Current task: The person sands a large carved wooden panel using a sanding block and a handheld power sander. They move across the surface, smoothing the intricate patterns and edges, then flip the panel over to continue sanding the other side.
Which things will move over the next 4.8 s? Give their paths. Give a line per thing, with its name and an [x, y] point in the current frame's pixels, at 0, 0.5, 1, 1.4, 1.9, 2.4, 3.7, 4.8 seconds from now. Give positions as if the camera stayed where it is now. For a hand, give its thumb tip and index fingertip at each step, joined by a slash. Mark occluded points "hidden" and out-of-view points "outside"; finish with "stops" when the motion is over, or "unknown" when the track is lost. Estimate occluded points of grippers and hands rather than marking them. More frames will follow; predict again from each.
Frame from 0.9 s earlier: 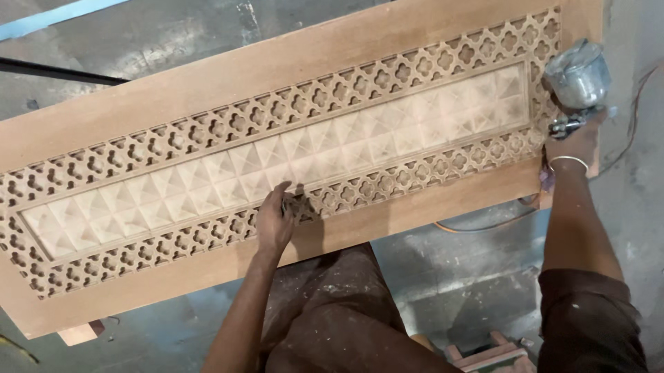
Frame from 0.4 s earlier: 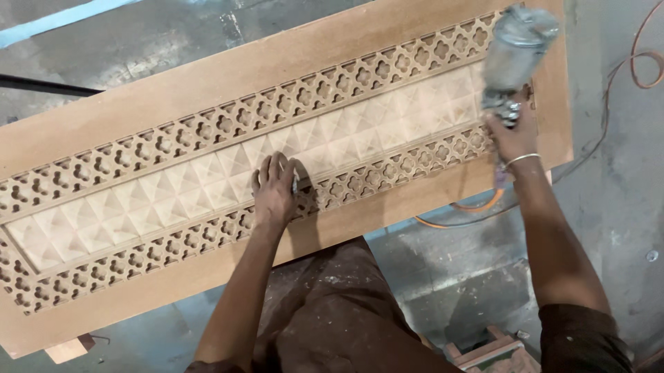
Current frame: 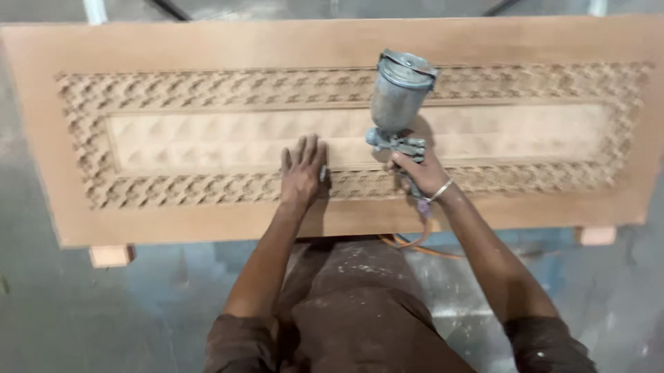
metal spray gun with orange hose: [398, 112] [109, 113] [62, 148] [63, 50] [91, 49] [416, 67] [451, 147] [174, 200]
small grey sanding block: [323, 173] [119, 184] [111, 212] [124, 202] [110, 155] [279, 118] [410, 187] [169, 209]
left hand: [324, 173]/[323, 139] [129, 190]/[131, 179] [107, 223]/[88, 199] [126, 209]/[103, 187] [105, 161]/[86, 137] [273, 128]/[273, 97] [399, 194]/[410, 170] [176, 217]/[148, 200]
right hand: [396, 155]/[394, 156] [136, 154]/[136, 140] [89, 179]/[90, 161] [79, 96]/[90, 92] [106, 95]/[119, 95] [388, 102]/[389, 105] [442, 187]/[442, 187] [201, 231]/[202, 206]

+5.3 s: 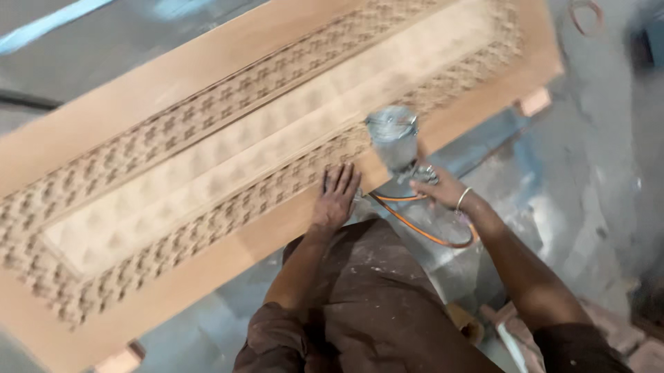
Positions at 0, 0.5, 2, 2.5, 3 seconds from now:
metal spray gun with orange hose: [398, 148] [594, 109] [201, 2] outside [317, 145]
small grey sanding block: [307, 210] [446, 150] [220, 168] [246, 191] [272, 212]
left hand: [357, 197]/[358, 169] [438, 149]/[450, 127] [223, 181]/[206, 158] [74, 287]/[31, 292] [269, 217]/[258, 187]
right hand: [413, 182]/[411, 172] [549, 130]/[549, 129] [225, 52]/[231, 57] [31, 292]/[30, 279] [321, 184]/[323, 178]

